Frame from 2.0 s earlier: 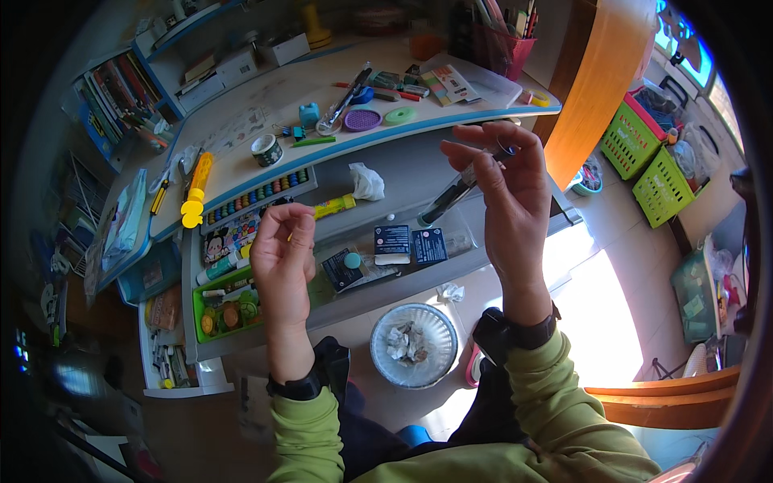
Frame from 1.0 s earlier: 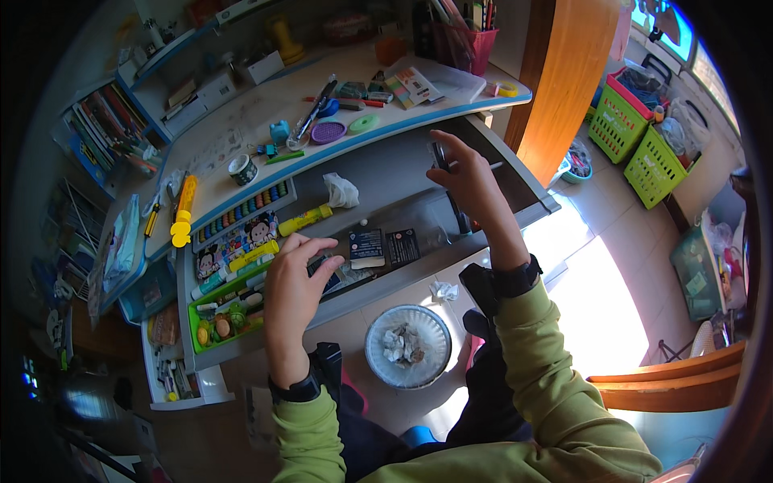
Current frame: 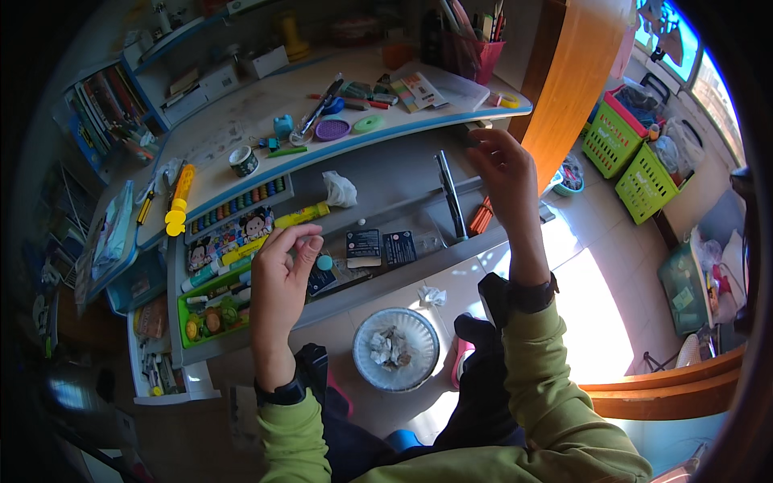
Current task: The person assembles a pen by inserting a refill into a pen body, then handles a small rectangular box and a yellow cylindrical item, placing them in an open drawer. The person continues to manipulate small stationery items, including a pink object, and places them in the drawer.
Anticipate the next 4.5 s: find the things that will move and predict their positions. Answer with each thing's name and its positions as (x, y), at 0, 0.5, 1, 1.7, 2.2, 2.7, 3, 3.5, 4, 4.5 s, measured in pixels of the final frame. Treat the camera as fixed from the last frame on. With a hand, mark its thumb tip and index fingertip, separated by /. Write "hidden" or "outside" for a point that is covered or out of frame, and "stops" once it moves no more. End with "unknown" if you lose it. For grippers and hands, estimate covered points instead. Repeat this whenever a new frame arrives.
small dark blue ink cartridge box: (399, 248) (398, 243) (350, 241) (325, 232) (320, 256) (342, 260) (343, 260) (334, 266) (339, 266) (326, 260)
left hand: (320, 241)/(319, 232) (309, 224)/(318, 232) (350, 251)/(339, 229) (353, 264)/(306, 206) (338, 270)/(318, 222) (350, 273)/(346, 234) (352, 276)/(350, 237) (353, 279)/(336, 232) (352, 280)/(343, 238) (345, 277)/(323, 231)
right hand: (460, 159)/(465, 141) (400, 255)/(395, 231) (366, 252)/(368, 227) (346, 265)/(349, 224) (342, 247)/(339, 227) (355, 258)/(351, 225) (361, 258)/(355, 225) (362, 260)/(350, 225) (359, 261)/(351, 227) (338, 259)/(342, 223)

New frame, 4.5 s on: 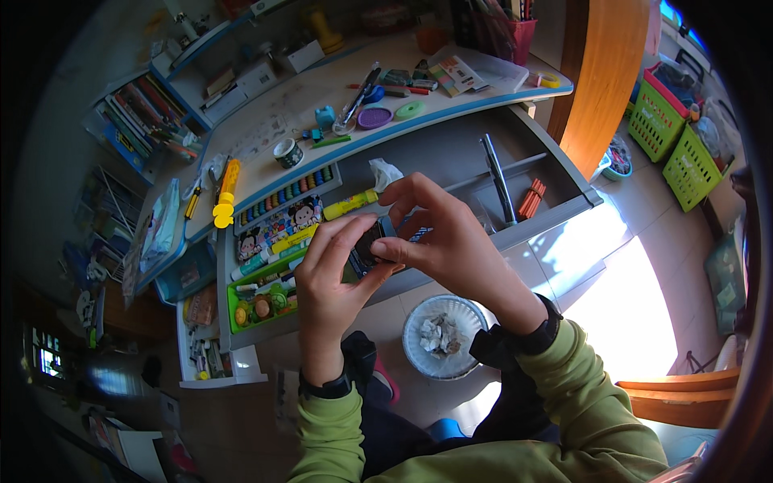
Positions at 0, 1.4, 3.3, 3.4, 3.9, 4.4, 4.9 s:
small dark blue ink cartridge box: (372, 246) (360, 237) (358, 220) (362, 220) stops
left hand: (393, 262)/(369, 217) (381, 262)/(343, 212) (377, 232)/(352, 199) (379, 234)/(356, 198) (385, 233)/(360, 196) (394, 234)/(365, 198) (395, 232)/(360, 198)
right hand: (385, 244)/(388, 209) (399, 216)/(393, 195) (395, 187)/(388, 183) (393, 194)/(387, 187) (389, 205)/(396, 197) (388, 205)/(386, 196) (385, 207)/(384, 199)

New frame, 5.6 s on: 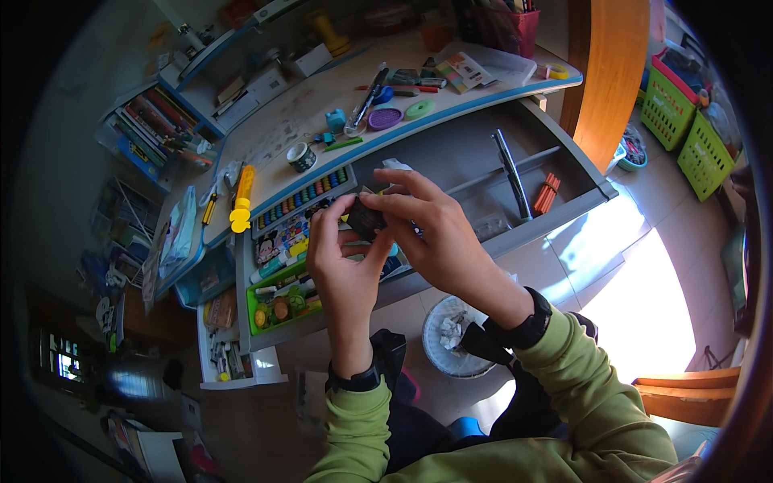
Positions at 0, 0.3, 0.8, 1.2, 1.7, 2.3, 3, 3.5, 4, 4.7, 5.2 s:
small dark blue ink cartridge box: (366, 217) (367, 217) (377, 219) (381, 221) (376, 219) (380, 222) (377, 221) (376, 219) (375, 220) (377, 222) (366, 218)
left hand: (389, 226)/(355, 198) (396, 227)/(358, 197) (406, 229)/(366, 194) (408, 234)/(366, 194) (403, 232)/(364, 195) (407, 236)/(368, 199) (399, 235)/(363, 197) (401, 234)/(364, 196) (400, 235)/(364, 196) (401, 236)/(367, 196) (393, 229)/(355, 195)
right hand: (390, 217)/(371, 198) (390, 213)/(374, 201) (400, 212)/(387, 196) (400, 211)/(392, 194) (401, 215)/(397, 201) (411, 201)/(406, 185) (414, 195)/(397, 184) (410, 224)/(411, 214) (410, 218)/(411, 212) (397, 214)/(401, 200) (402, 221)/(382, 208)

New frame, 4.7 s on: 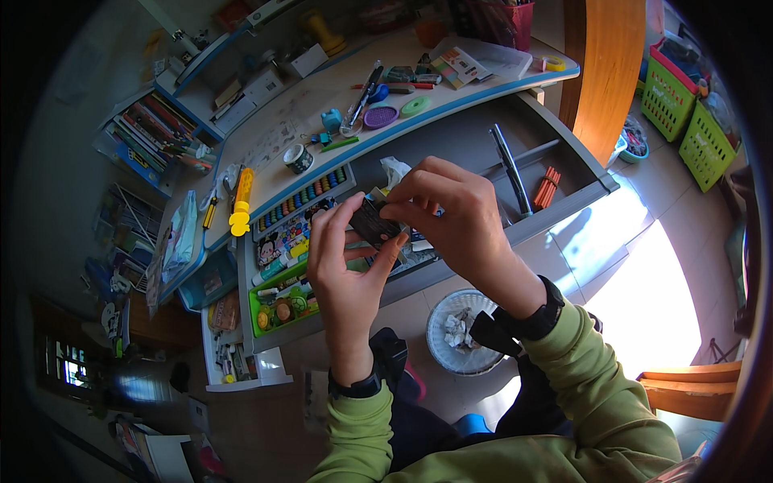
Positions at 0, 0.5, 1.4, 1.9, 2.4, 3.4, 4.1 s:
small dark blue ink cartridge box: (374, 222) (363, 218) (378, 220) (372, 216) (351, 217) (385, 229) (369, 217)
dark ink cartridge: hidden hidden hidden (399, 176) (420, 213) hidden hidden
left hand: (399, 235)/(364, 196) (391, 228)/(351, 195) (403, 232)/(368, 193) (395, 231)/(352, 192) (380, 238)/(341, 211) (415, 237)/(378, 202) (389, 228)/(353, 199)
right hand: (394, 214)/(397, 199) (399, 220)/(378, 208) (401, 210)/(392, 196) (419, 179)/(423, 169) (408, 177)/(417, 175) (414, 217)/(403, 206) (543, 64)/(547, 47)

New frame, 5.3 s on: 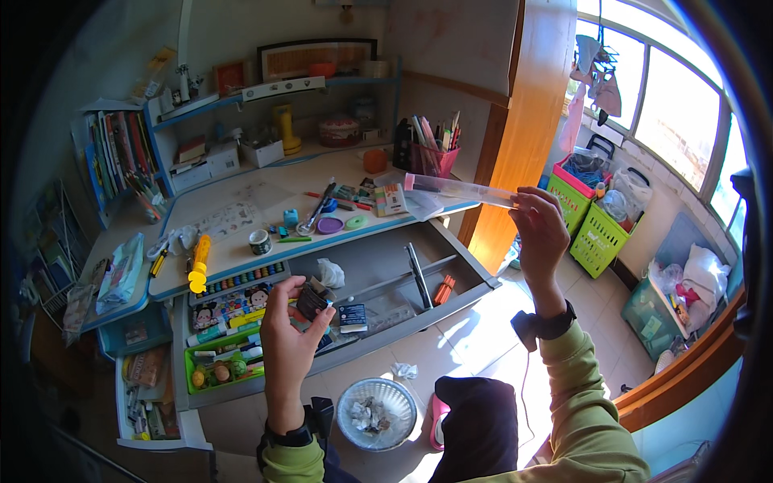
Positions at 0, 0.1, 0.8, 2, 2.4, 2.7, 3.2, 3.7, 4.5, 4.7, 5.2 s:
small dark blue ink cartridge box: (313, 299) (312, 300) (335, 313) (319, 318) (325, 328) stops
clear tube with pink end: (461, 191) (459, 193) (402, 217) (395, 225) (345, 245) (296, 293) (293, 293) (284, 297) (235, 296) (233, 296) (260, 292)
pink tube cap: (517, 200) (519, 203) (423, 264) (399, 287) (386, 290) (352, 315) (348, 311) (345, 308) hidden hidden hidden
dark ink cartridge: hidden hidden hidden hidden hidden hidden hidden hidden (318, 365) (318, 365) (342, 307)
left hand: (331, 311)/(304, 282) (331, 311)/(304, 282) (351, 321)/(327, 299) (335, 320)/(311, 311) (334, 310)/(307, 284) (326, 305)/(325, 288) (309, 296)/(312, 290) (289, 293)/(293, 286) (232, 295)/(248, 285) (235, 296)/(247, 281) (273, 301)/(268, 272)
right hand: (511, 210)/(517, 195) (512, 213)/(519, 199) (438, 259)/(423, 259) (413, 266)/(387, 274) (400, 273)/(385, 288) (365, 301)/(357, 312) (359, 303)/(353, 308) (360, 299)/(349, 297) (330, 369)/(328, 361) (329, 365)/(329, 356) (347, 313)/(345, 313)

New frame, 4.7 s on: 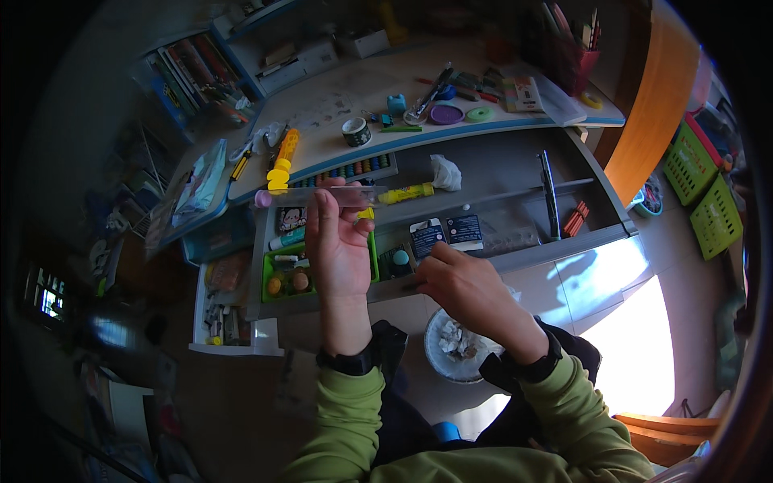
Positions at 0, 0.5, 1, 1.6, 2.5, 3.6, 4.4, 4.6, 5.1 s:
small dark blue ink cartridge box: (426, 238) (426, 238) (426, 238) (426, 238) (426, 238) (426, 238) (436, 238) (437, 240) (453, 221)
clear tube with pink end: (315, 197) (347, 192) (342, 193) (343, 186) (360, 200) (341, 211) (337, 205) (336, 204) (346, 200)
dark ink cartridge: (412, 286) (452, 220) (468, 217) (470, 215) (451, 232) (431, 223) hidden hidden hidden
left hand: (313, 197)/(333, 179) (361, 204)/(359, 168) (355, 202)/(350, 176) (349, 203)/(360, 203) (356, 198)/(337, 180) (320, 223)/(327, 205) (308, 226)/(307, 214) (304, 225)/(300, 213) (307, 224)/(301, 212)
right hand: (425, 287)/(426, 277) (458, 229)/(454, 228) (478, 223)/(479, 217) (482, 220)/(485, 215) (461, 240)/(467, 229) (452, 224)/(445, 219) (438, 245)/(453, 228) (431, 252)/(454, 232) (446, 233)/(467, 228)

